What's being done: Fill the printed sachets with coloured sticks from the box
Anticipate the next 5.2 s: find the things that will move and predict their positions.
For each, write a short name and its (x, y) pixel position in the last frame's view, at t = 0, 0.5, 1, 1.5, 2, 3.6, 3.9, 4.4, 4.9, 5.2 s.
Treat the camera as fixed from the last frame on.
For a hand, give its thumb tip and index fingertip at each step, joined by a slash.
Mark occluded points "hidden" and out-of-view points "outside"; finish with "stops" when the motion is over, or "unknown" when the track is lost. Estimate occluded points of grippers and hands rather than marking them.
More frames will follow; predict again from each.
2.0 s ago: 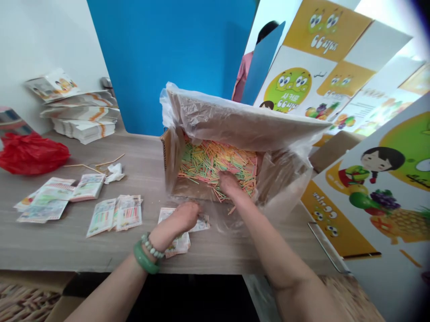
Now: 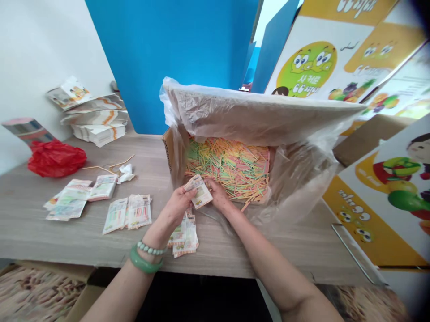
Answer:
printed sachet: (199, 191) (192, 200) (192, 205) (191, 209) (189, 218) (175, 212) (164, 220) (129, 214) (130, 222) (130, 222)
printed sachet: hidden hidden hidden hidden hidden hidden hidden (183, 227) (186, 215) (181, 211)
bunch of coloured sticks: hidden (220, 182) (211, 185) (215, 185) (196, 200) hidden hidden hidden hidden hidden
left hand: (203, 190)/(202, 187) (196, 196)/(198, 197) (197, 199)/(196, 200) (197, 209)/(190, 215) (198, 212)/(196, 216) (170, 202)/(178, 205) (156, 209)/(159, 214) (128, 211)/(131, 207) (183, 217)/(184, 212) (187, 211)/(186, 205)
right hand: (205, 188)/(202, 182) (214, 179)/(215, 176) (205, 188)/(206, 187) (212, 175)/(213, 177) (192, 191)/(194, 196) (182, 210)/(181, 209) (174, 219)/(172, 222) (186, 224)/(189, 224) (188, 217)/(189, 222) (230, 207)/(225, 207)

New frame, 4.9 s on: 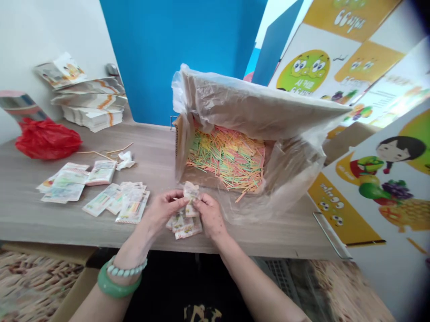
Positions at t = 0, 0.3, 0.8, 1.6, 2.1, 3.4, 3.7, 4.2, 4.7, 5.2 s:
printed sachet: (191, 199) (186, 195) (228, 212) (224, 200) (226, 204) (223, 180) (212, 182) (202, 196) (204, 205) (209, 198)
bunch of coloured sticks: hidden hidden hidden hidden hidden hidden (227, 174) (230, 177) (216, 186) (217, 189)
left hand: (190, 199)/(188, 197) (193, 195)/(191, 190) (226, 212)/(229, 219) (221, 201)/(224, 207) (221, 207)/(224, 213) unknown
right hand: (192, 201)/(193, 206) (230, 195)/(225, 195) (243, 192)/(239, 192) (243, 177)/(238, 172) (241, 171)/(237, 169) (219, 174)/(214, 172) (225, 173)/(223, 172) (233, 162)/(231, 164) (220, 167)/(218, 171) (216, 174)/(215, 178)

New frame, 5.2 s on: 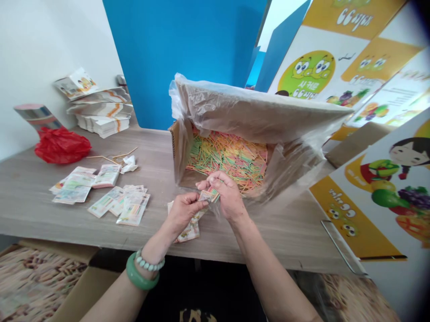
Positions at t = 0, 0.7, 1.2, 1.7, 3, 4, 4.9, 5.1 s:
printed sachet: (204, 202) (218, 160) (181, 186) (132, 208) (131, 205) (138, 199) (137, 203) (137, 207)
printed sachet: hidden hidden (180, 220) (183, 215) (129, 231) (137, 220) (136, 194) (141, 193)
left hand: (212, 203)/(206, 207) (221, 154)/(223, 155) (188, 178)/(187, 180) (178, 205)/(178, 208) (119, 200)/(122, 197) (127, 198)/(124, 192) (139, 213)/(132, 193) (138, 213)/(133, 193)
right hand: (211, 178)/(210, 182) (227, 159)/(225, 159) (199, 190)/(199, 195) (188, 214)/(191, 210) (139, 226)/(137, 226) (145, 219)/(142, 219) (141, 196)/(138, 197) (149, 194)/(144, 194)

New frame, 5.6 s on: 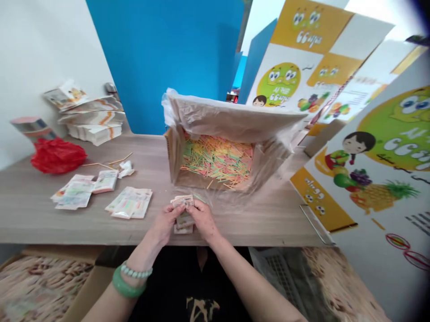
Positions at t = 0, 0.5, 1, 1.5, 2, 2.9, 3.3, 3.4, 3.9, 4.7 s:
printed sachet: (183, 211) (203, 196) (192, 183) (187, 178) (196, 169) (195, 177) (193, 180) (194, 178) (191, 176) (137, 191)
bunch of coloured sticks: hidden hidden hidden (211, 162) (209, 161) (204, 159) (199, 169) (198, 171) hidden hidden
left hand: (188, 205)/(190, 204) (205, 191)/(203, 197) (197, 181)/(196, 188) (191, 176)/(191, 179) (198, 169)/(200, 170) (200, 179)/(193, 185) (200, 179)/(194, 185) (201, 177)/(197, 184) (193, 171)/(197, 173) (148, 191)/(144, 188)
right hand: (186, 207)/(183, 210) (216, 170)/(211, 170) (224, 161)/(220, 163) (210, 165)/(207, 167) (201, 174)/(199, 173) (206, 152)/(206, 155) (198, 164)/(198, 166) (196, 167)/(196, 170) (198, 179)/(198, 182) (187, 212)/(192, 210)

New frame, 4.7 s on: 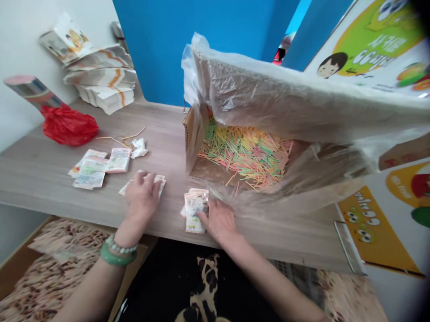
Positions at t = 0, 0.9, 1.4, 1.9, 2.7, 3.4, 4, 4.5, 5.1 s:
printed sachet: (196, 216) (202, 209) (215, 185) (215, 184) (210, 186) (214, 178) (218, 183) (216, 186) (209, 182)
left hand: (161, 182)/(157, 176) (195, 198)/(195, 197) (219, 186)/(212, 186) (219, 185)/(215, 182) (216, 182)/(213, 182) (217, 177)/(212, 182) (222, 184)/(215, 187) (224, 179)/(220, 185) (215, 175)/(217, 174)
right hand: (201, 210)/(207, 208) (217, 206)/(214, 209) (243, 168)/(240, 164) (251, 163)/(246, 160) (220, 166)/(218, 167) (236, 156)/(235, 158) (230, 152)/(228, 158) (216, 162)/(215, 168) (213, 179)/(218, 186)

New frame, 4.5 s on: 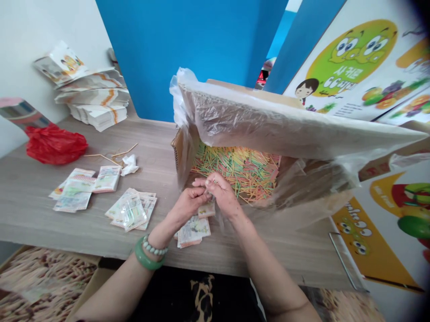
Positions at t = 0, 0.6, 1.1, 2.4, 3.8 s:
printed sachet: (206, 205) (200, 200) (139, 206) (140, 213) (140, 213)
printed sachet: (194, 229) (194, 229) (190, 226) (195, 199) (202, 197)
left hand: (215, 196)/(212, 202) (206, 194)/(208, 191) (143, 204)/(145, 199) (201, 194)/(198, 198) (205, 195)/(202, 193)
right hand: (206, 179)/(206, 185) (204, 196)/(210, 203) (202, 224)/(201, 210) (219, 171)/(217, 169) (239, 178)/(234, 175)

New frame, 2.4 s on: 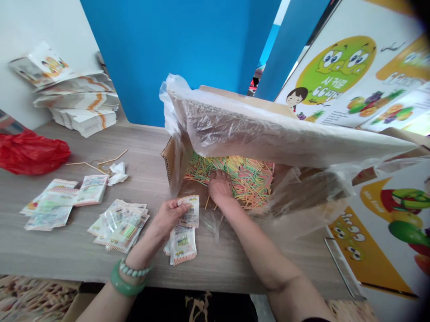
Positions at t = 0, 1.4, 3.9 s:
printed sachet: (189, 211) (197, 209) (202, 217)
left hand: (195, 206)/(193, 209) (200, 206)/(197, 203) (201, 221)/(199, 223)
right hand: (215, 179)/(212, 176) (234, 186)/(229, 182) (217, 198)/(218, 195)

